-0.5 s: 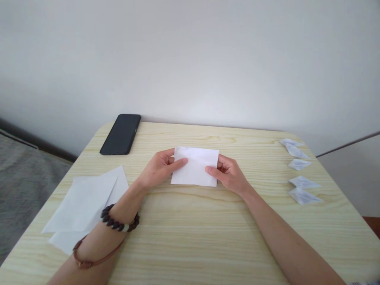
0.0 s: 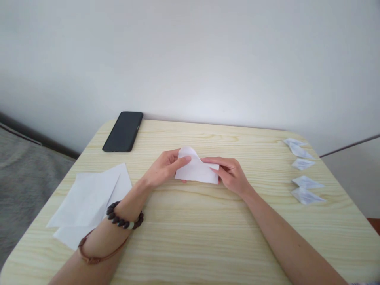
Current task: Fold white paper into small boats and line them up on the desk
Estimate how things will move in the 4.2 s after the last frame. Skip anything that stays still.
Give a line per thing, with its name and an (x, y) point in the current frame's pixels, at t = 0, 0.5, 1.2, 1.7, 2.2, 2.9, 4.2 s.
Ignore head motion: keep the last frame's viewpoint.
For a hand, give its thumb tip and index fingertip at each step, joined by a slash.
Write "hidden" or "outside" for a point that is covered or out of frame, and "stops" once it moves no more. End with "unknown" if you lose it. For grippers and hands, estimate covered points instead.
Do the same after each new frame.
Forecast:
left hand: (192, 156)/(196, 160) (193, 159)/(197, 158) (183, 150)/(196, 157) (196, 161)/(195, 159) (196, 156)/(195, 161) stops
right hand: (212, 167)/(200, 163) (215, 167)/(200, 165) (218, 161)/(207, 162) (210, 159)/(205, 154) (209, 160)/(205, 158) stops

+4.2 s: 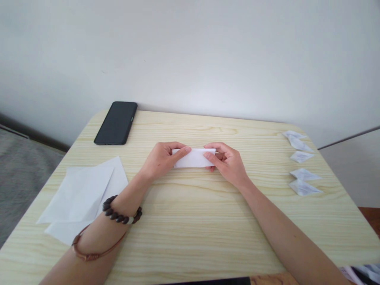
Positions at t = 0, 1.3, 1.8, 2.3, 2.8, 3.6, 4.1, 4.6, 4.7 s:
white paper sheet for folding: (194, 158) (194, 158) (197, 164) (195, 163) (193, 159) (200, 162) (199, 165) (197, 157) (198, 157)
left hand: (192, 148)/(190, 154) (192, 152)/(191, 151) (196, 157)/(198, 159) (194, 154)/(193, 158) (191, 151)/(189, 155) (190, 156)/(191, 158) (192, 153)/(192, 156) (191, 153)/(188, 154) (193, 157)/(188, 155)
right hand: (205, 154)/(204, 150) (204, 154)/(204, 150) (202, 159)/(200, 159) (208, 159)/(208, 161) (214, 154)/(215, 156) (209, 156)/(207, 160) (205, 158)/(205, 162) (211, 149)/(210, 152) (210, 150)/(210, 153)

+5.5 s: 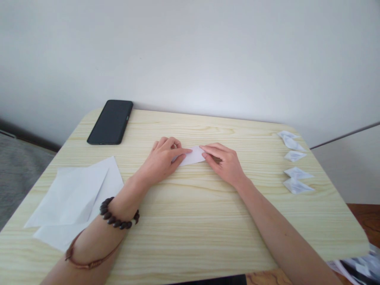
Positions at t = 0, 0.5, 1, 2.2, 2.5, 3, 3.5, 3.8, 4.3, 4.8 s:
white paper sheet for folding: (192, 156) (192, 156) (191, 157) (192, 156) (192, 156) (194, 156) (191, 156) (190, 165) (190, 172) (189, 168)
left hand: (184, 156)/(192, 152) (182, 154)/(191, 150) (181, 153)/(190, 148) (189, 155)/(192, 149) (192, 155)/(193, 148) (191, 156)/(192, 149) (193, 158)/(191, 152) (194, 156)/(192, 158) (193, 160)/(194, 162) (190, 156)/(191, 158)
right hand: (205, 155)/(197, 150) (203, 159)/(194, 155) (204, 159)/(193, 156) (206, 160)/(192, 157) (205, 160)/(192, 157) (207, 158)/(200, 161) (201, 157)/(196, 152) (200, 158)/(198, 162) (201, 160)/(200, 165) (208, 159)/(207, 164)

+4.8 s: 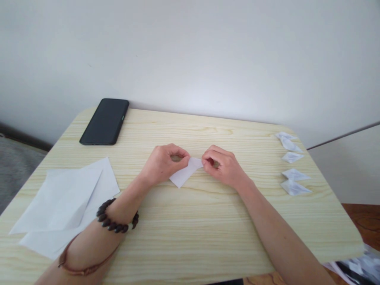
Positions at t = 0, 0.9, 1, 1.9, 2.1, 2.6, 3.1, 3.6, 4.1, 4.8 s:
white paper sheet for folding: (186, 169) (192, 165) (195, 167) (193, 150) (193, 148) stops
left hand: (188, 158)/(189, 159) (190, 156)/(192, 154) (189, 159)/(195, 159) (186, 157)/(190, 150) (187, 158)/(192, 149) (191, 163)/(192, 149) (191, 161)/(190, 146) (190, 163)/(194, 152) (190, 162)/(198, 155) (193, 163)/(199, 156)
right hand: (206, 161)/(204, 166) (206, 154)/(205, 159) (206, 154)/(206, 160) (200, 163)/(197, 160) (200, 159)/(196, 158) (205, 152)/(204, 154) (205, 154)/(204, 156) (205, 150)/(205, 153) (206, 149)/(208, 154) (206, 149)/(208, 153)

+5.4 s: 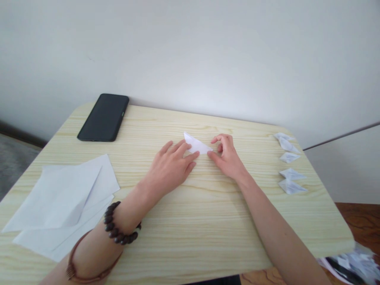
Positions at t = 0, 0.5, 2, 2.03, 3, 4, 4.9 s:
white paper sheet for folding: (196, 145) (196, 144) (193, 149) (193, 149) (191, 154) (192, 155) (190, 158)
left hand: (193, 161)/(198, 155) (193, 162)/(199, 154) (185, 152)/(185, 140) (186, 152)/(186, 140) (187, 156)/(189, 146) (184, 151)/(189, 146) (180, 152)/(187, 153)
right hand: (211, 152)/(211, 144) (205, 152)/(210, 145) (201, 154)/(201, 147) (201, 154)/(201, 147) (202, 156)/(197, 146) (200, 154)/(197, 149) (202, 156)/(194, 155)

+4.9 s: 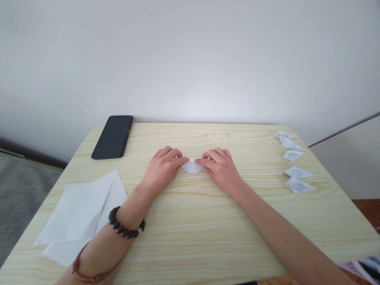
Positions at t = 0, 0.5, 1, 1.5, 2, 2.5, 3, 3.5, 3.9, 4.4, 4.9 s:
left hand: (182, 162)/(188, 161) (175, 169)/(185, 163) (179, 167)/(184, 162) (178, 168)/(185, 161) (184, 162)/(186, 155) (188, 164)/(190, 158) (189, 160)/(189, 155) (190, 164)/(191, 159) (191, 162)/(190, 162) (190, 161)/(187, 160) (187, 158)/(188, 155)
right hand: (203, 163)/(195, 163) (205, 164)/(198, 164) (210, 164)/(202, 165) (210, 163)/(202, 166) (202, 163)/(202, 160) (204, 159)/(202, 162) (205, 159)/(203, 158) (204, 159)/(208, 154) (201, 162)/(202, 152) (202, 160)/(202, 158) (204, 157)/(201, 154)

